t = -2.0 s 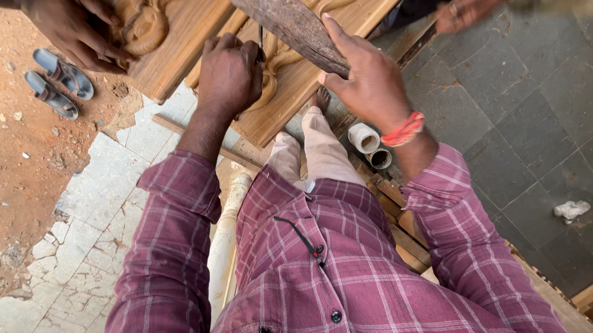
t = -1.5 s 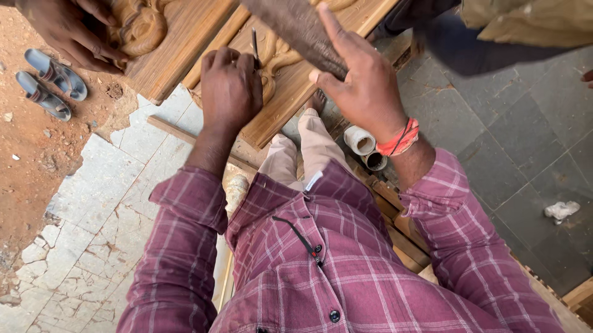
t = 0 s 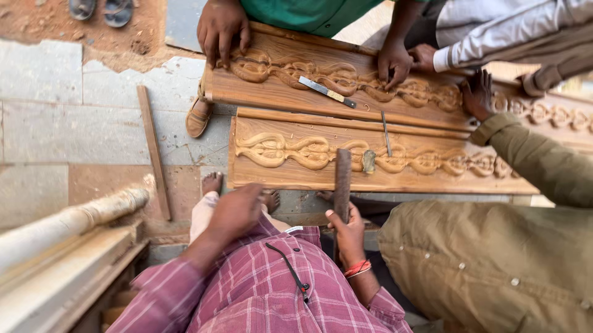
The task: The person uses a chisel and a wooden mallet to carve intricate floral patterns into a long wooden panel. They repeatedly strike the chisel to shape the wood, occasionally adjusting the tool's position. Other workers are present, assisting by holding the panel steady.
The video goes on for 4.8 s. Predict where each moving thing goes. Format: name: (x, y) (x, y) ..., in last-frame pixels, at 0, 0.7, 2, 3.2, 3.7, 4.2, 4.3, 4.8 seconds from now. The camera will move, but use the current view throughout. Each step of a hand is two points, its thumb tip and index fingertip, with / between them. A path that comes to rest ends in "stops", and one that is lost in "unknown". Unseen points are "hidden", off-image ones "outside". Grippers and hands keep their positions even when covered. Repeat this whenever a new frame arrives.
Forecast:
dark wooden mallet: (342, 192) (345, 189) (350, 187) (350, 182) (345, 176) (340, 168) (331, 168) (339, 163)
thin metal carving chisel: hidden hidden (298, 132) (303, 141) (304, 143) stops
left hand: (259, 198)/(259, 190) (274, 183)/(276, 180) (288, 139)/(295, 135) (292, 143)/(294, 143) (292, 144)/(297, 145) stops
right hand: (327, 212)/(335, 200) (333, 211)/(341, 199) (338, 207)/(346, 198) (334, 204)/(344, 194) (330, 202)/(341, 191) (318, 194)/(334, 183) (316, 194)/(332, 182) (319, 190)/(334, 178)

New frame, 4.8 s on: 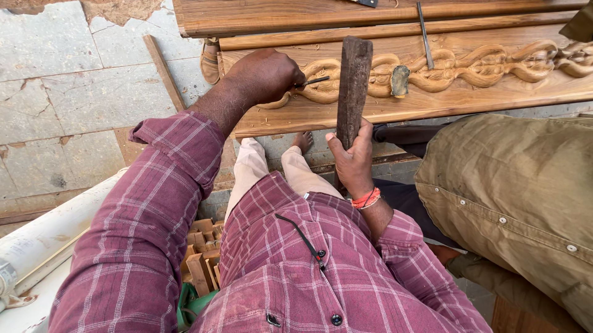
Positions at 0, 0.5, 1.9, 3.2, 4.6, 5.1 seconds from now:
dark wooden mallet: (352, 100) (355, 95) (343, 89) (359, 83) (364, 87) (348, 72)
thin metal carving chisel: (309, 82) (307, 83) (305, 76) (294, 65) (313, 71) (293, 67)
left hand: (290, 84)/(301, 85) (289, 84)/(299, 86) (285, 81)/(292, 81) (287, 77)/(285, 73) (294, 79)/(300, 75) (289, 81)/(286, 73)
right hand: (329, 136)/(348, 119) (334, 129)/(352, 115) (328, 130)/(350, 109) (343, 126)/(368, 88) (347, 122)/(376, 88) (344, 116)/(368, 65)

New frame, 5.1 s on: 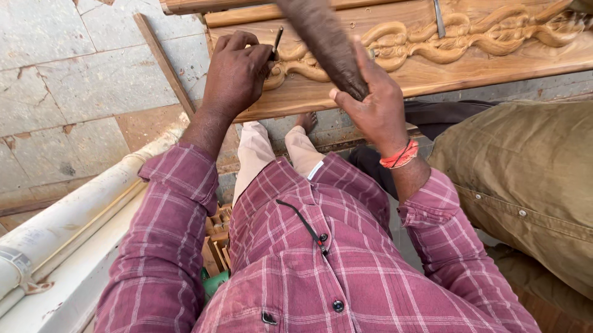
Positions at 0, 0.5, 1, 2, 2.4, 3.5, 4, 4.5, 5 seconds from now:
dark wooden mallet: (331, 48) (348, 45) (350, 90) (282, 91) (272, 87) (269, 87) (274, 77) (287, 62) (285, 52)
thin metal carving chisel: (275, 48) (200, 97) (176, 67) outside outside outside outside outside outside
left hand: (272, 64)/(268, 55) (195, 91)/(198, 88) (174, 60)/(183, 49) outside outside outside outside stops
right hand: (332, 98)/(352, 37) (341, 95)/(366, 44) (334, 120)/(355, 84) (253, 102)/(287, 94) (240, 97)/(281, 94) (241, 92)/(277, 96) (244, 83)/(283, 86) (253, 71)/(296, 76) (251, 62)/(295, 67)

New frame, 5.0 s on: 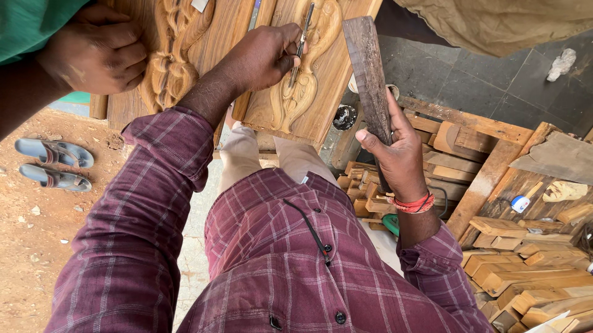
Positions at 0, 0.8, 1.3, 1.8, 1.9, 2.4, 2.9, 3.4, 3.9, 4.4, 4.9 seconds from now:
dark wooden mallet: (371, 91) (380, 39) (365, 38) (376, 57) (364, 57) (373, 69) (386, 73) (366, 87) (342, 109) (356, 109) (368, 83)
thin metal carving chisel: (300, 47) (309, 50) (304, 56) (306, 61) (305, 65) (308, 67) (304, 69) (303, 74) (293, 89) (293, 80) (292, 43)
left hand: (292, 57)/(298, 45) (297, 64)/(298, 53) (292, 64)/(297, 52) (297, 70)/(305, 63) (297, 73)/(298, 62) (297, 75)/(302, 66) (293, 77)/(297, 67) (291, 78)/(296, 72) (287, 95)/(293, 86) (284, 81)/(295, 80) (279, 53)/(285, 34)
right hand: (358, 133)/(385, 88) (370, 78)/(398, 9) (367, 85)/(393, 23) (372, 92)/(403, 38) (365, 103)/(396, 47) (361, 110)/(397, 66) (366, 114)/(402, 79) (349, 129)/(383, 96) (329, 145)/(365, 113) (338, 144)/(379, 111) (348, 125)/(389, 89)

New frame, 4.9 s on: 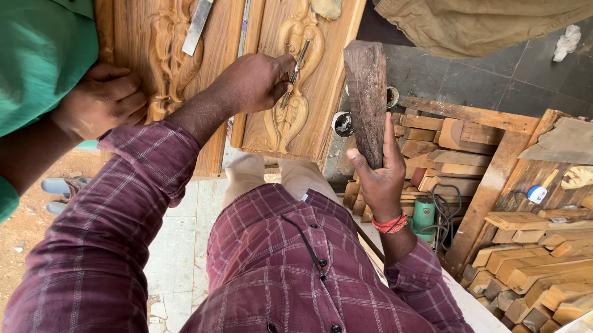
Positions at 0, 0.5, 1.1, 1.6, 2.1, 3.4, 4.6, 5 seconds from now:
dark wooden mallet: (368, 109) (363, 82) (343, 67) (338, 60) (339, 59) (355, 82) (357, 115) (361, 113)
thin metal carving chisel: (295, 75) (292, 73) (292, 72) (295, 74) (295, 76) (296, 90) (299, 98) (298, 96)
left hand: (283, 86)/(288, 68) (282, 86)/(282, 72) (282, 85)/(284, 69) (282, 88)/(292, 61) (283, 88)/(287, 72) (284, 100)/(292, 92) (287, 96)/(301, 90) (282, 92)/(308, 96)
right hand: (351, 150)/(389, 113) (349, 130)/(387, 84) (344, 118)/(376, 64) (342, 105)/(371, 50) (347, 107)/(370, 46) (341, 123)/(381, 80) (342, 154)/(384, 121) (345, 155)/(383, 118)

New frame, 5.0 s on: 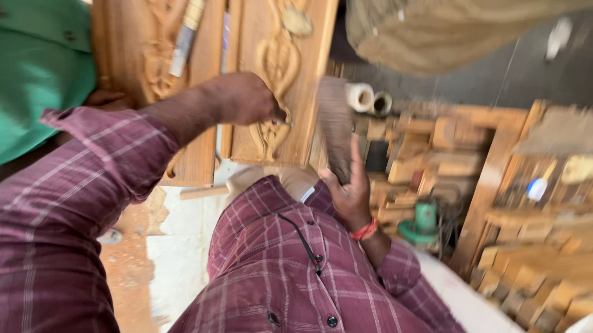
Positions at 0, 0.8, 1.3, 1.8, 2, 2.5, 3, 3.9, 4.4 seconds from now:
dark wooden mallet: (335, 132) (271, 114) (213, 111) (212, 169) stops
thin metal carving chisel: (281, 120) (234, 214) (275, 210) (279, 228) (296, 219) (309, 216) (351, 209) (361, 212) (352, 215)
small folded sandpaper piece: (296, 21) (296, 21) (296, 21) (311, 50) (312, 89) (266, 177) (254, 170) (258, 170) hidden
left hand: (266, 117)/(289, 120) (240, 218)/(241, 210) (276, 207)/(276, 198) (276, 226)/(276, 219) (290, 222)/(288, 215) (308, 216)/(305, 210) (356, 207)/(351, 202) (354, 212)/(356, 204) (355, 212)/(349, 207)
right hand: (324, 170)/(355, 136) (338, 99)/(338, 43) (281, 21)/outside (316, 67)/(317, 41) (314, 111)/(312, 90) (268, 182)/(264, 173) (259, 173)/(255, 167) (255, 178)/(251, 172) (248, 165)/(244, 162)

